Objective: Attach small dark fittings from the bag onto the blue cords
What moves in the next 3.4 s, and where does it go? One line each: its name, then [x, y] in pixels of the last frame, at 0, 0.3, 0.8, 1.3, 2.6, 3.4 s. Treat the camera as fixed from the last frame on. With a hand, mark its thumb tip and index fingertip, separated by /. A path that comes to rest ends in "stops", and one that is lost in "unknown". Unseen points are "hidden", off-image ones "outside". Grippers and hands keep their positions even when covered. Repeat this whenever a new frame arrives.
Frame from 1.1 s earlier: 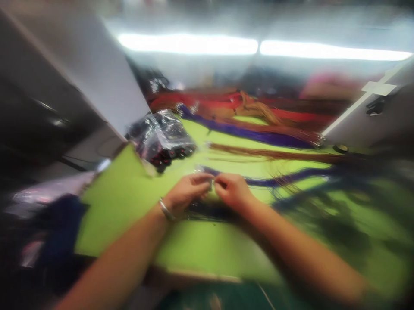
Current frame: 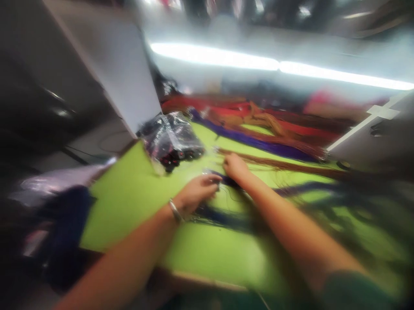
small dark fitting: [217, 185] [219, 182] [217, 182] hidden [225, 187] [225, 189]
thin brown cord: [243, 160] [247, 161] [263, 168] [243, 178] [231, 187] [228, 188]
left hand: [222, 187]/[222, 180] [220, 184]/[220, 176] [221, 186]/[221, 178] [225, 202]/[230, 196] [225, 189]/[226, 181] [225, 191]/[226, 183]
right hand: [225, 165]/[224, 166] [230, 160]/[228, 164] [235, 161]/[230, 161] [219, 178]/[218, 180] [231, 186]/[233, 190] [228, 187]/[227, 190]

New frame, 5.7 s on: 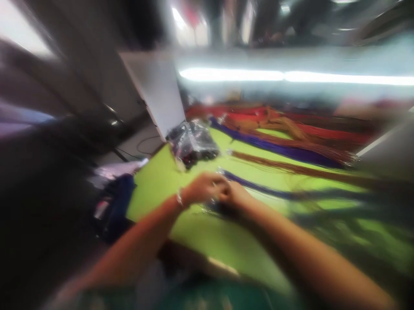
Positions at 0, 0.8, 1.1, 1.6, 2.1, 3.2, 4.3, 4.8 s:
small dark fitting: hidden [214, 173] [227, 182] [225, 182] [229, 185] stops
left hand: [222, 187]/[224, 184] [214, 170]/[217, 168] [226, 181]/[227, 177] [225, 180]/[228, 177] [228, 186]/[232, 179] [229, 187]/[231, 179] stops

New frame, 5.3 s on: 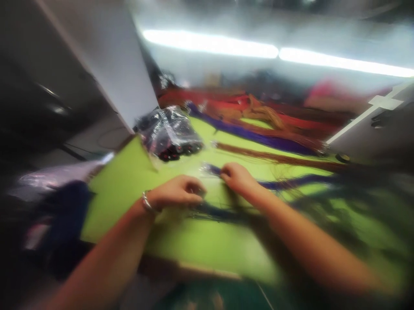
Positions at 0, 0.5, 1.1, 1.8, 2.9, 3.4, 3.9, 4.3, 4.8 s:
small dark fitting: [202, 193] [207, 189] [214, 180] [216, 182] [219, 185] [214, 179] [214, 178] [219, 179] [224, 182]
thin blue cord: [221, 173] [223, 168] [222, 180] [221, 183] [221, 184] hidden hidden hidden hidden
thin brown cord: hidden hidden hidden hidden hidden [229, 152] [223, 147] [229, 174] [230, 180]
left hand: [202, 201]/[206, 194] [208, 197]/[213, 191] [215, 182]/[216, 175] [217, 185]/[217, 178] [219, 189]/[220, 181] [216, 181]/[216, 175] [216, 182]/[216, 175] [222, 180]/[220, 173] [225, 183]/[223, 176]
right hand: [224, 176]/[222, 176] [224, 167]/[222, 171] [225, 181]/[221, 184] [222, 185]/[224, 190] [221, 187]/[222, 193] [230, 158]/[227, 159] [226, 151]/[226, 154] [231, 176]/[228, 178] [231, 181]/[228, 184]

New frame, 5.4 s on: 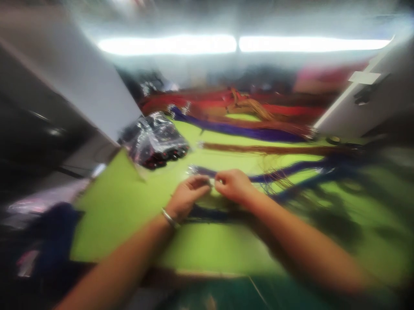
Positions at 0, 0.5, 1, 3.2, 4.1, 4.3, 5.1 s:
small dark fitting: hidden hidden hidden hidden hidden [182, 150] [206, 174]
thin blue cord: hidden hidden hidden [220, 204] [210, 174] [213, 171] [214, 175]
left hand: [210, 188]/[209, 180] [210, 187]/[208, 179] [210, 189]/[210, 180] [318, 279]/[316, 273] [177, 155]/[180, 152] [184, 154]/[182, 146] [207, 174]/[206, 168]
right hand: [218, 183]/[216, 186] [215, 182]/[216, 185] [217, 185]/[216, 189] [224, 210]/[227, 212] [211, 178]/[210, 183] [216, 174]/[215, 180] [218, 178]/[215, 182]

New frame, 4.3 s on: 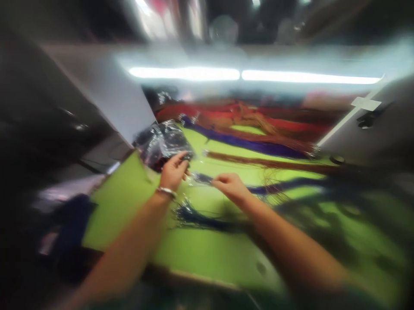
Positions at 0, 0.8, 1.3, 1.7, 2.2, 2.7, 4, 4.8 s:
small dark fitting: [187, 158] [206, 183] [209, 185] [209, 185] [210, 188] [210, 190] [202, 195] [204, 184]
thin blue cord: [212, 181] [214, 184] [214, 186] [213, 185] [213, 188] [213, 190] [212, 207] hidden
thin blue cord: hidden hidden hidden hidden hidden hidden [209, 175] [215, 181]
left hand: [189, 162]/[188, 154] [207, 183]/[207, 177] [209, 185]/[210, 179] [210, 186]/[210, 181] [213, 189]/[209, 185] [214, 191]/[211, 187] [204, 206]/[209, 199] [207, 186]/[208, 179]
right hand: [215, 184]/[214, 189] [217, 188]/[214, 191] [217, 190]/[218, 192] [215, 189]/[216, 192] [215, 193]/[218, 197] [214, 193]/[217, 197] [210, 177]/[212, 180] [219, 183]/[217, 187]

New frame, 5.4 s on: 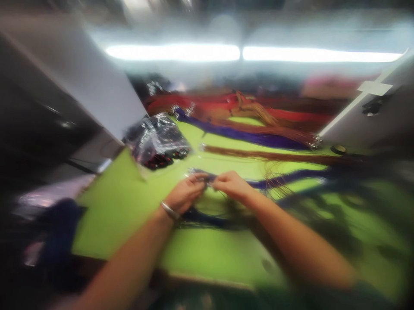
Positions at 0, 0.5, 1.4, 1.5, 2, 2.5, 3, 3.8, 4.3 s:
thin brown cord: hidden hidden hidden hidden [207, 151] [214, 167] [218, 178] stops
right hand: [212, 184]/[217, 192] [217, 186]/[220, 192] [216, 188]/[215, 194] [215, 187]/[215, 194] [209, 157]/[208, 157] [215, 168]/[212, 171] [219, 180]/[220, 184] stops

